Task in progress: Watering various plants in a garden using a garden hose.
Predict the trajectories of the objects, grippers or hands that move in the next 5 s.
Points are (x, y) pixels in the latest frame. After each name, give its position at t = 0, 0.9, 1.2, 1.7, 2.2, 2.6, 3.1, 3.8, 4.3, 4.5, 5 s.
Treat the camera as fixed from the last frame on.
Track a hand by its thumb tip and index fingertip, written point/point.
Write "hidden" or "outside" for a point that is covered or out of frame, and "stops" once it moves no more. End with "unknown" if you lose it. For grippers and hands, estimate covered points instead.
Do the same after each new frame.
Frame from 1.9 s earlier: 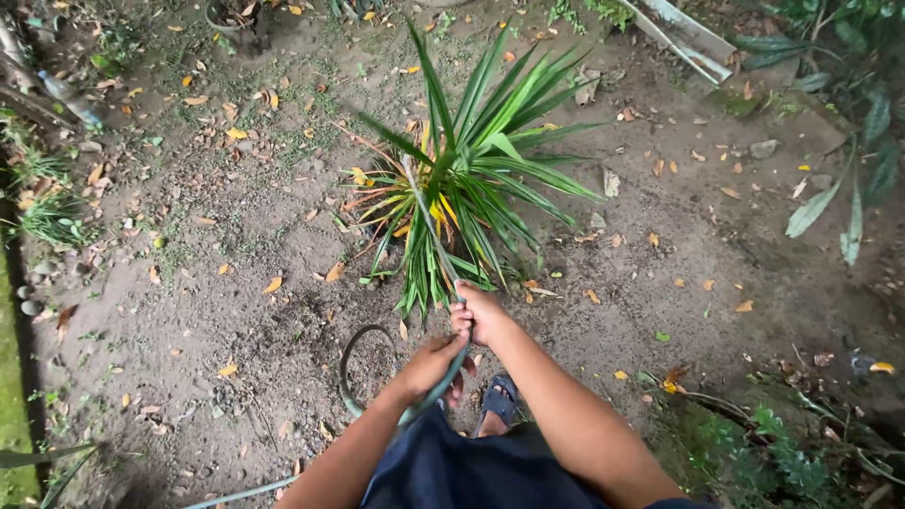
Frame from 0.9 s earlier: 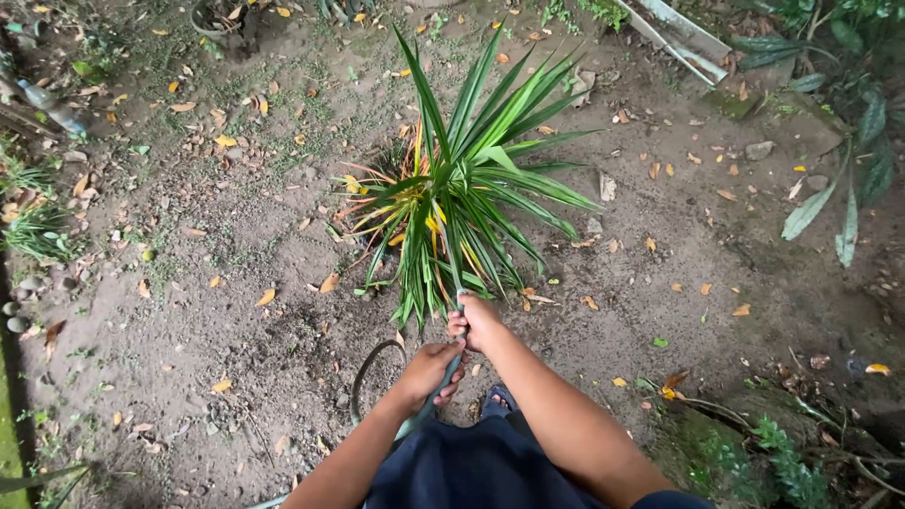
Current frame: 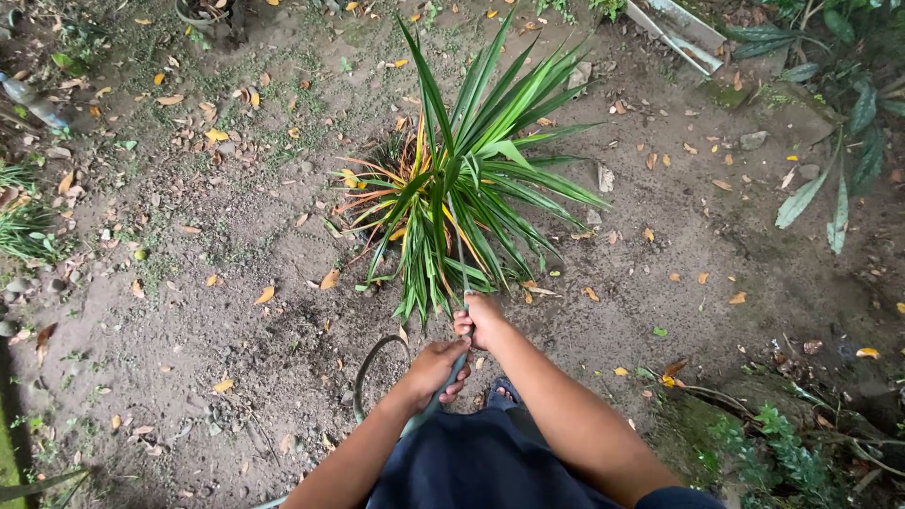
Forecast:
green garden hose: (443, 390) (446, 393) (451, 390) (458, 378) (458, 374) (462, 360) stops
left hand: (472, 340)/(475, 361) (470, 337)/(475, 359) (477, 333)/(482, 356) (491, 312)/(496, 334) (487, 303)/(493, 324) (492, 284)/(499, 306) (491, 280)/(497, 303) (491, 284)/(498, 308) stops
right hand: (465, 294)/(463, 297) (466, 291)/(463, 295) (474, 285)/(471, 285) (487, 261)/(485, 259) (484, 250)/(483, 249) (490, 226)/(492, 221) (492, 219)/(493, 213) (487, 227)/(487, 222) stops

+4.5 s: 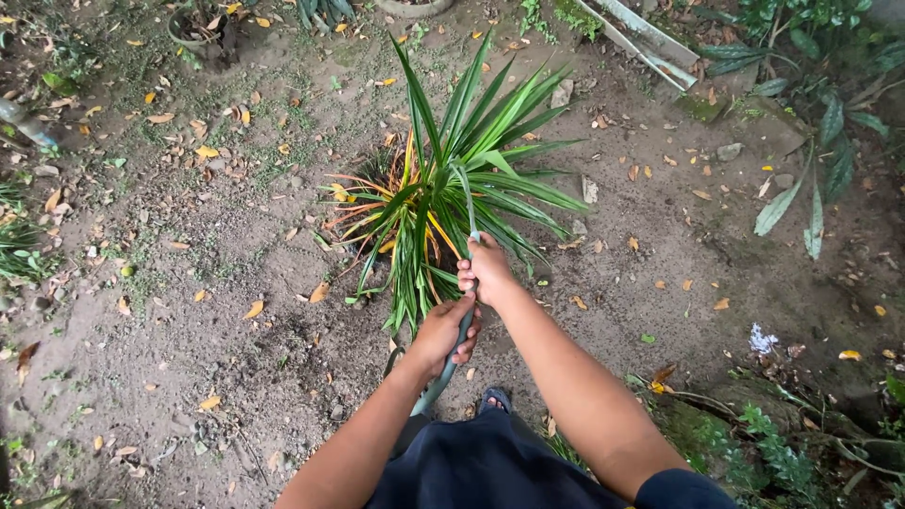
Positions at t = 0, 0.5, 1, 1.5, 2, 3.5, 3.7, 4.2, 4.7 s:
green garden hose: (450, 368) (452, 367) (451, 372) (452, 373) (451, 391) (427, 402) stops
left hand: (472, 290)/(480, 312) (476, 292)/(483, 315) (473, 296)/(481, 318) (475, 299)/(483, 321) (468, 313)/(478, 332) (443, 325)/(454, 345) (446, 322)/(456, 343) (449, 326)/(460, 346) (449, 331)/(455, 350)
right hand: (471, 238)/(474, 233) (473, 240)/(477, 235) (471, 243)/(471, 238) (476, 246)/(477, 242) (452, 265)/(454, 264) (436, 288)/(436, 291) (438, 283)/(438, 286) (441, 288)/(440, 290) (437, 293)/(433, 293)

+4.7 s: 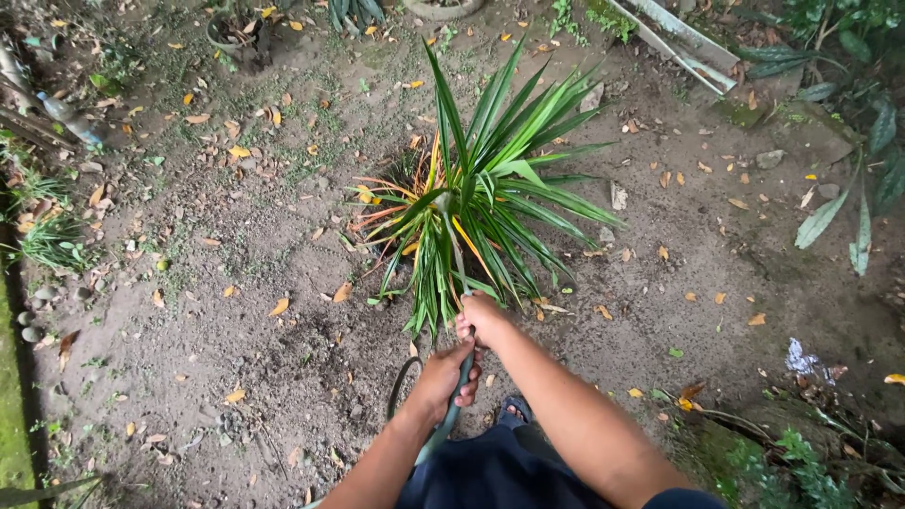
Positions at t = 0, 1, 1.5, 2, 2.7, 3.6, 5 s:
green garden hose: (452, 409) (452, 405) (457, 408) (455, 407) (450, 407) (446, 383) (368, 330)
left hand: (473, 341)/(478, 360) (473, 337)/(478, 356) (480, 340)/(482, 362) (474, 336)/(480, 360) (468, 335)/(475, 359) (462, 329)/(469, 362) (268, 303)/(255, 296)
right hand: (461, 300)/(456, 300) (462, 296)/(455, 297) (472, 301)/(467, 299) (466, 296)/(458, 294) (458, 297)/(455, 296) (459, 276)/(454, 275) (467, 245)/(468, 256)

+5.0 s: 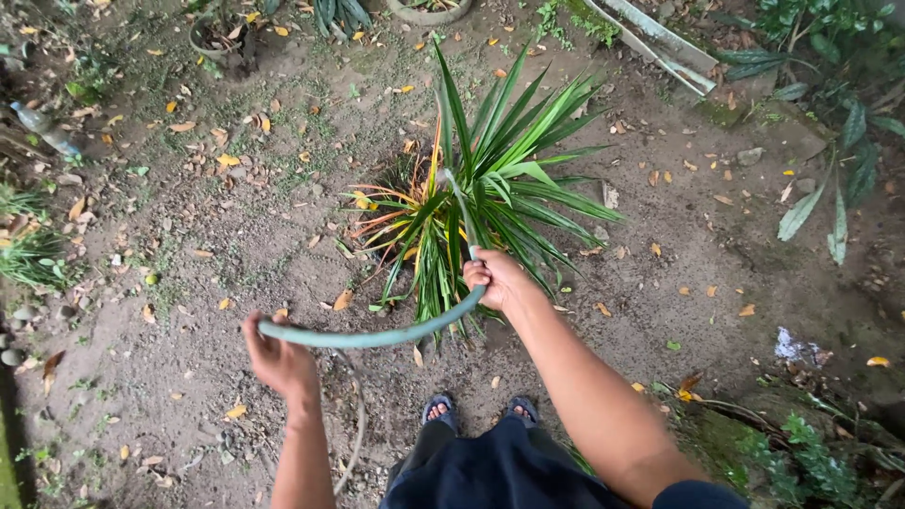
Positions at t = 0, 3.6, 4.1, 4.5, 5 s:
green garden hose: (382, 338) (665, 313) (685, 302) (704, 310) (718, 316)
right hand: (476, 249)/(477, 260) (807, 245)/(809, 241) (832, 241)/(836, 240) (814, 244)/(811, 243) (824, 251)/(824, 241)

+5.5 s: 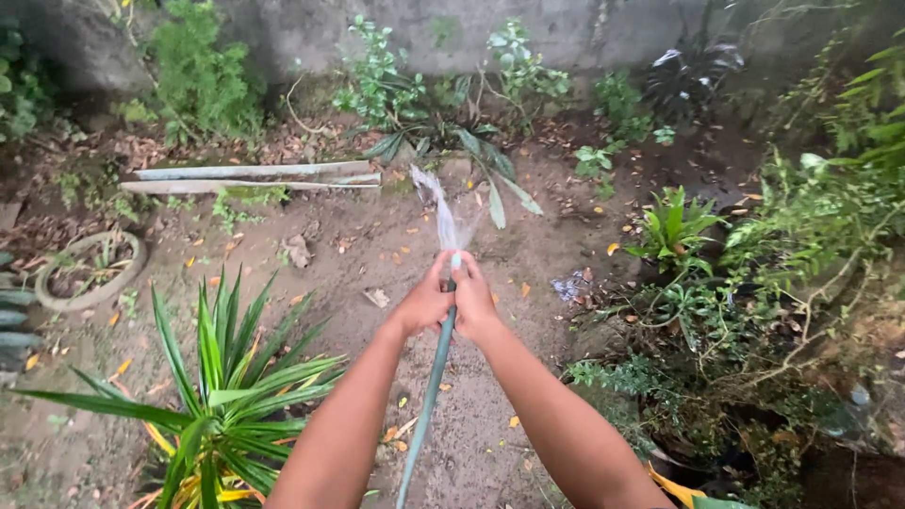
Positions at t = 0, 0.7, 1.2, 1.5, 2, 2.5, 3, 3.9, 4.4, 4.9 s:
green garden hose: (433, 385) (412, 364) (384, 319) (392, 306) (396, 293) (407, 287) (410, 289) (415, 286) (385, 292) (413, 281)
left hand: (463, 297)/(448, 254) (442, 279)/(435, 235) (417, 243)/(420, 214) (432, 239)/(436, 216) (420, 223)/(417, 202) (439, 224)/(441, 202) (424, 220)/(422, 194) (443, 220)/(445, 193) (395, 225)/(389, 202) (443, 224)/(449, 198)
right hand: (453, 269)/(453, 250) (435, 255)/(436, 239) (415, 228)/(418, 215) (424, 227)/(429, 214) (410, 212)/(415, 201) (433, 213)/(442, 203) (418, 208)/(421, 198) (435, 208)/(437, 197) (386, 211)/(382, 199) (441, 207)/(445, 196)

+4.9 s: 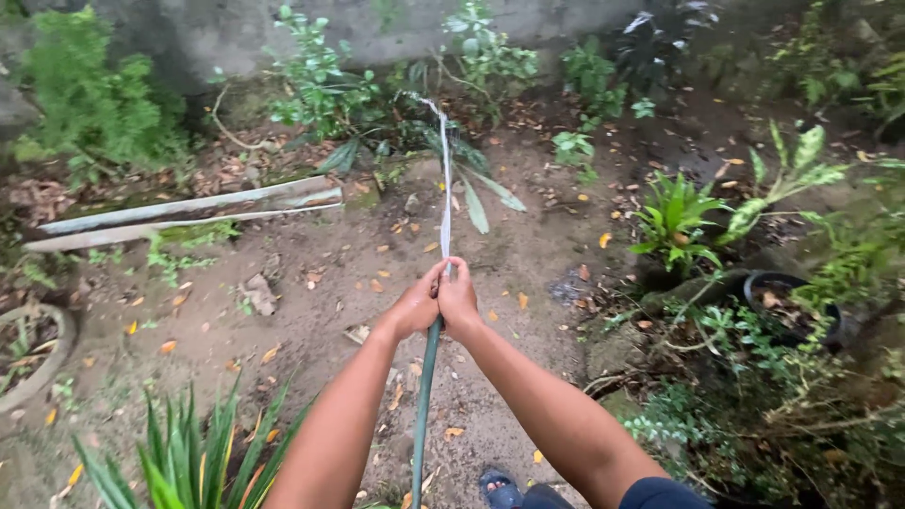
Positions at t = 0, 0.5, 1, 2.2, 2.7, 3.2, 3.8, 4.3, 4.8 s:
green garden hose: (426, 382) (426, 390) (437, 384) outside hidden outside outside outside hidden
left hand: (452, 304)/(451, 265) (424, 305)/(399, 272) outside unknown
right hand: (442, 275)/(444, 258) (414, 276)/(409, 259) (417, 220)/(417, 241) outside outside outside outside unknown

